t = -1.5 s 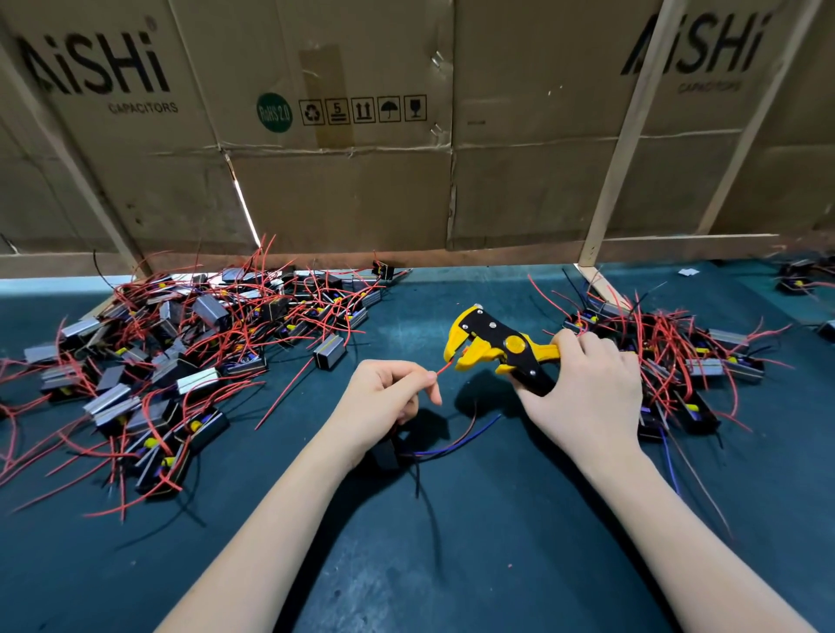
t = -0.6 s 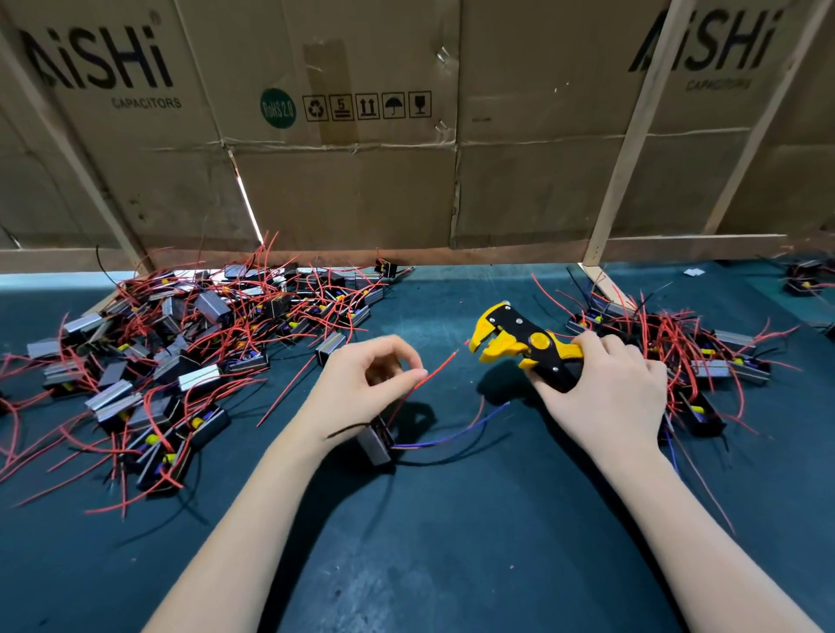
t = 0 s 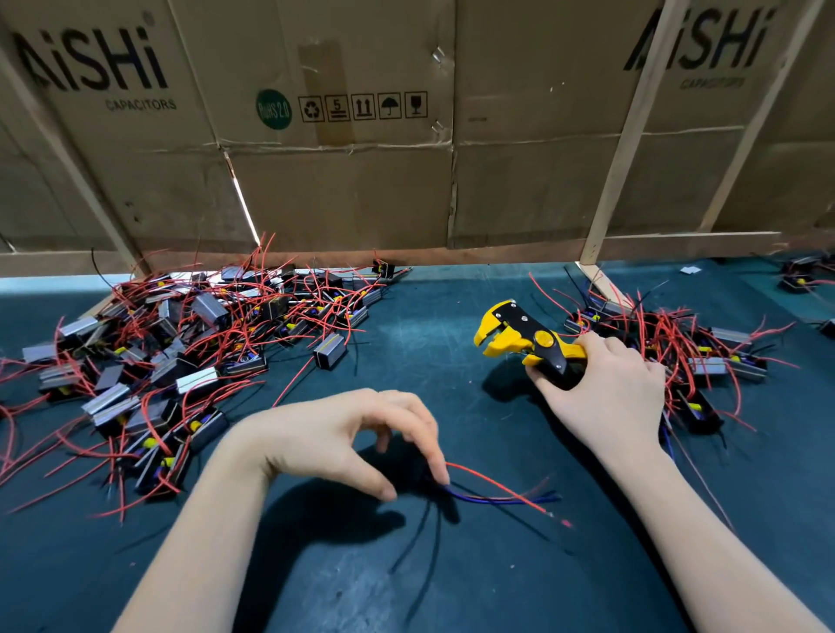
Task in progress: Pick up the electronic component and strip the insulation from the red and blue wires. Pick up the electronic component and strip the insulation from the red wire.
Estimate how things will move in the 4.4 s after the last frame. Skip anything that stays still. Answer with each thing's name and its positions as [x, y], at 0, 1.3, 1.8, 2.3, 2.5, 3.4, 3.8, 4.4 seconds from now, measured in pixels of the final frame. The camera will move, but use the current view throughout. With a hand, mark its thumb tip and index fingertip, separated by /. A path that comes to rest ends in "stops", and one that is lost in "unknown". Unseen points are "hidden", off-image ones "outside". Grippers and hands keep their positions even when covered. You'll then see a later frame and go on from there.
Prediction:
yellow and black wire stripper: [531, 338] [510, 345] [506, 352] [549, 328] [564, 321] [506, 334] [632, 327] [583, 306]
black component with red, black and blue wires: [415, 472] hidden hidden [400, 401] [414, 410] [456, 347] [502, 337] [563, 325]
black and grey component with red wires: [330, 350] [330, 350] [330, 350] [330, 350] [330, 350] [351, 360] [374, 388] [391, 389]
left hand: [405, 497]/[439, 474] [431, 378]/[452, 385] [427, 385]/[445, 396] [425, 407]/[408, 386] [428, 416]/[410, 401] [359, 369]/[361, 359] [384, 390]/[383, 384] [417, 381]/[419, 380]
right hand: [530, 367]/[578, 363] [516, 374]/[559, 357] [513, 380]/[559, 390] [543, 358]/[592, 358] [555, 346]/[596, 352] [510, 329]/[466, 355] [614, 302]/[581, 315] [544, 337]/[563, 342]

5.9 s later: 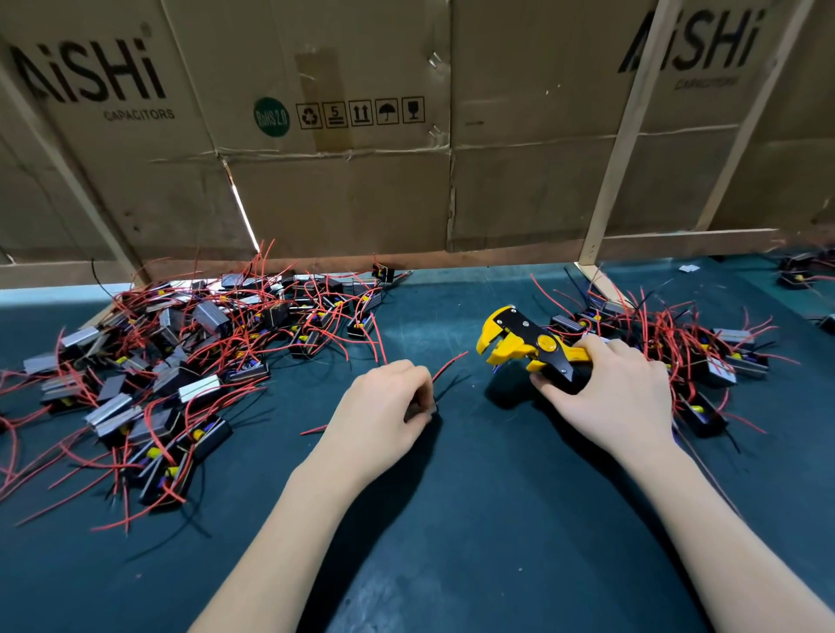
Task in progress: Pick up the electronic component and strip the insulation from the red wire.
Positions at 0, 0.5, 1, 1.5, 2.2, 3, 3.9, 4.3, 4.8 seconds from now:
yellow and black wire stripper: [534, 343] [530, 346] [527, 348] [526, 351] [516, 358] [520, 349] [513, 346] [512, 347] [577, 308]
black and grey component with red wires: [416, 407] [424, 408] [410, 411] [425, 410] [426, 403] [422, 402] hidden hidden [457, 402]
left hand: [426, 408]/[428, 401] [415, 391]/[424, 366] [401, 389]/[377, 396] [451, 405]/[451, 395] [453, 401]/[453, 405] [446, 395]/[444, 403] [444, 380]/[442, 390] [447, 382]/[445, 391] [454, 406]/[448, 390]
right hand: [533, 374]/[577, 360] [533, 378]/[575, 360] [532, 383]/[574, 363] [532, 384]/[572, 364] [536, 392]/[575, 368] [533, 385]/[579, 367] [522, 380]/[569, 366] [520, 374]/[565, 382] [562, 335]/[601, 337]

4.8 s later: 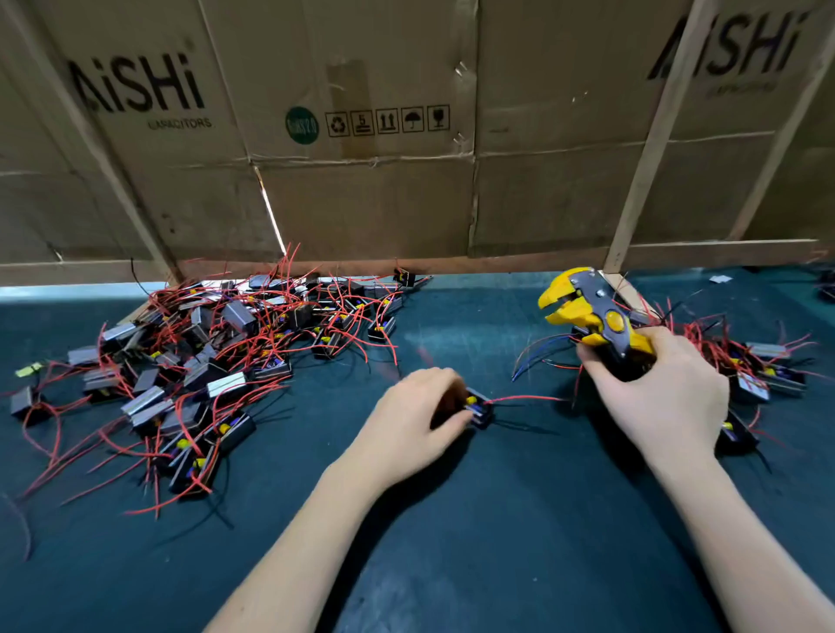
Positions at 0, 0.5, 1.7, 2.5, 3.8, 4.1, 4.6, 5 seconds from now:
yellow and black wire stripper: [600, 317] [605, 318] [580, 337] [563, 353] [552, 357] [563, 347] [531, 367] [529, 368]
black and grey component with red wires: [475, 407] [534, 351] stops
black component with red and blue wires: [270, 369] hidden [456, 425] [451, 423] [439, 434] [443, 442] [440, 448] [437, 452]
left hand: [472, 411]/[467, 395] [303, 356]/[294, 345] [475, 415]/[472, 410] [494, 420]/[485, 434] [463, 377]/[472, 406] [475, 380]/[471, 426] [479, 404]/[457, 440] [476, 404]/[453, 437]
right hand: [584, 344]/[624, 347] [575, 344]/[557, 375] [545, 376]/[539, 380] [579, 394]/[627, 370] [551, 387]/[601, 382] [557, 377]/[607, 374] [533, 399]/[574, 383] [541, 409]/[591, 408]

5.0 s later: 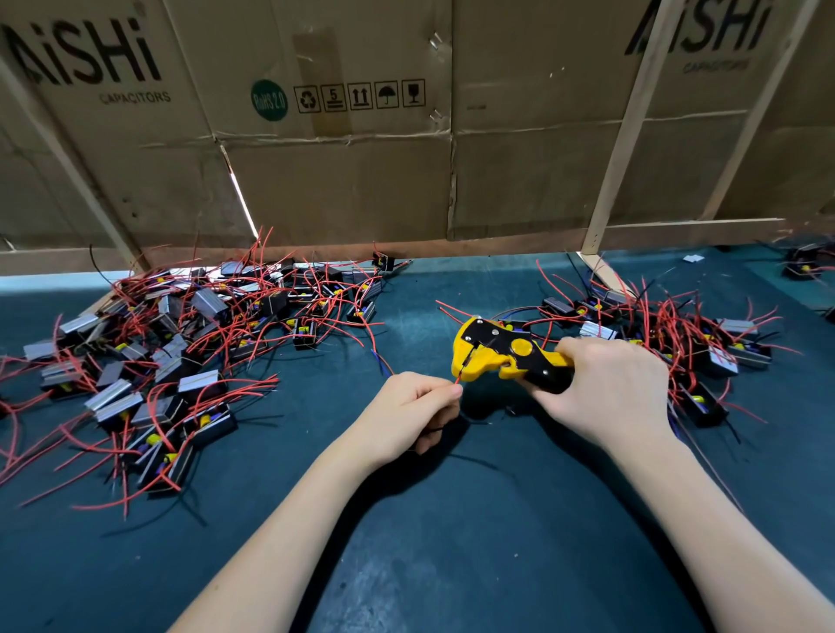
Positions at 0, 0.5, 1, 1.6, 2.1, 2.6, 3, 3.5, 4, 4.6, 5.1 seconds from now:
yellow and black wire stripper: [509, 348] [563, 308] [612, 280] [653, 279] [524, 334] [615, 309] [539, 325] [528, 326] [533, 325] [526, 336] [514, 342]
black component with red and blue wires: [418, 436] [415, 441] [531, 314] stops
black and yellow component with red wires: [361, 313] [361, 313] [360, 316] [457, 374] [450, 381] [431, 390] [415, 386] [421, 394] [404, 378] [415, 385] [416, 384]
left hand: [456, 386]/[433, 420] [461, 391]/[429, 391] [397, 355]/[394, 316] [437, 345]/[439, 349] [444, 391]/[441, 383] [425, 402]/[430, 399] [421, 379]/[398, 396] [432, 389]/[448, 370] [423, 374]/[430, 373] [442, 379]/[439, 384] [443, 379]/[439, 386]
right hand: [521, 389]/[570, 386] [551, 339]/[598, 339] [579, 305]/[598, 316] [597, 300]/[599, 314] [524, 333]/[499, 363] [575, 311]/[558, 333] [502, 371]/[511, 372] [504, 371]/[516, 381] [530, 357]/[579, 352] [538, 366]/[590, 352] [528, 382]/[574, 376]

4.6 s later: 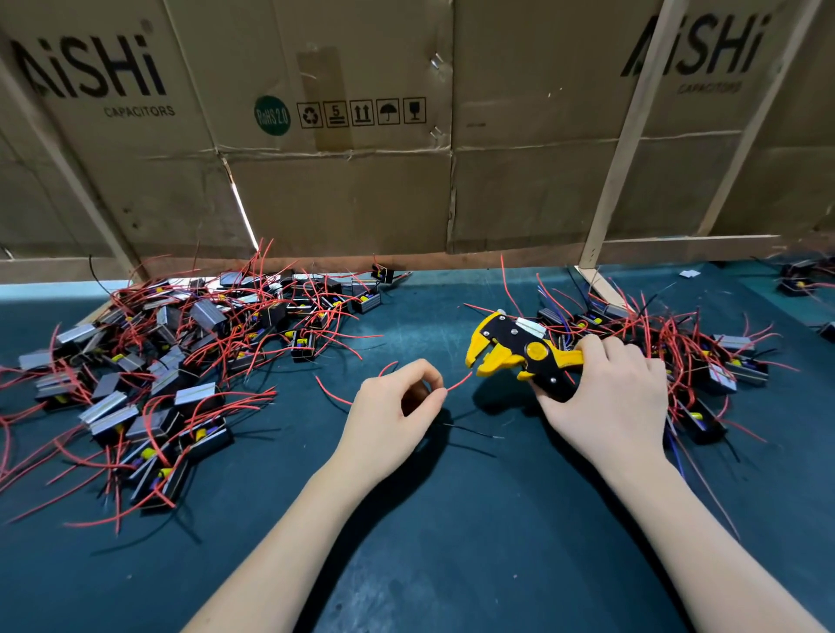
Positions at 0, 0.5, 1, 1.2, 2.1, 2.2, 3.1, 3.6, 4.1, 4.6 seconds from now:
yellow and black wire stripper: [524, 351] [513, 357] [545, 341] [534, 348] [519, 356] [519, 357] [515, 358] [513, 357] [562, 325] [644, 303]
black and yellow component with red wires: [414, 399] [414, 399] [403, 407] [394, 397] hidden hidden hidden hidden [419, 402] [478, 371]
left hand: [441, 394]/[437, 399] [442, 394]/[438, 401] [444, 413]/[438, 420] [437, 399]/[436, 407] [434, 395]/[437, 407] [433, 395]/[436, 406] [437, 395]/[438, 407] [438, 398]/[438, 411] [449, 399]/[460, 369] [268, 385]/[256, 380]
right hand: [537, 381]/[588, 367] [527, 397]/[573, 392] [546, 370]/[596, 360] [545, 379]/[590, 364] [533, 386]/[577, 380] [534, 390]/[578, 381] [525, 388]/[573, 376] [522, 391]/[565, 394] [557, 356]/[599, 350] [598, 313]/[578, 337]

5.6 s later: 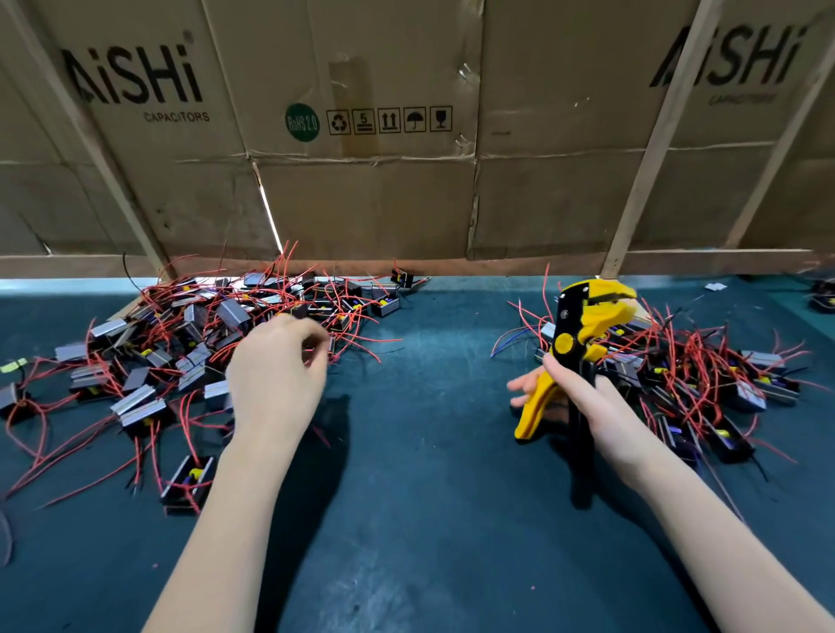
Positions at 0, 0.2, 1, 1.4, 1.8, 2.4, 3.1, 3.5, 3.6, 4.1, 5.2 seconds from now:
yellow and black wire stripper: [577, 342] [568, 348] [564, 365] [564, 368] [572, 352] [527, 369] [558, 362] [558, 366] [558, 367] [558, 366] [530, 378]
black component with long red wires: hidden [399, 400] [436, 401] [445, 406] [444, 405] [431, 414] [443, 428] [446, 426] [443, 428] [444, 423] [457, 461]
black and yellow component with red wires: hidden hidden [396, 406] [368, 348] [331, 365] [281, 388] stops
black component with yellow dot and red wires: [189, 483] [210, 479] stops
left hand: [318, 341]/[326, 338] [406, 345]/[410, 342] [425, 412]/[416, 394] [399, 358]/[391, 336] [365, 338]/[356, 302] [452, 415]/[446, 413] [459, 395]/[466, 393] [429, 363]/[461, 413] [449, 395]/[464, 441] [442, 379]/[440, 367] [458, 392]/[458, 403]
right hand: [545, 363]/[523, 394] [532, 384]/[516, 402] [519, 419]/[505, 404] [518, 421]/[506, 405] [551, 373]/[522, 389] [507, 420]/[531, 427] [553, 392]/[603, 397] [550, 396]/[595, 399] [549, 397]/[594, 400] [550, 395]/[595, 400] [532, 410]/[575, 393]

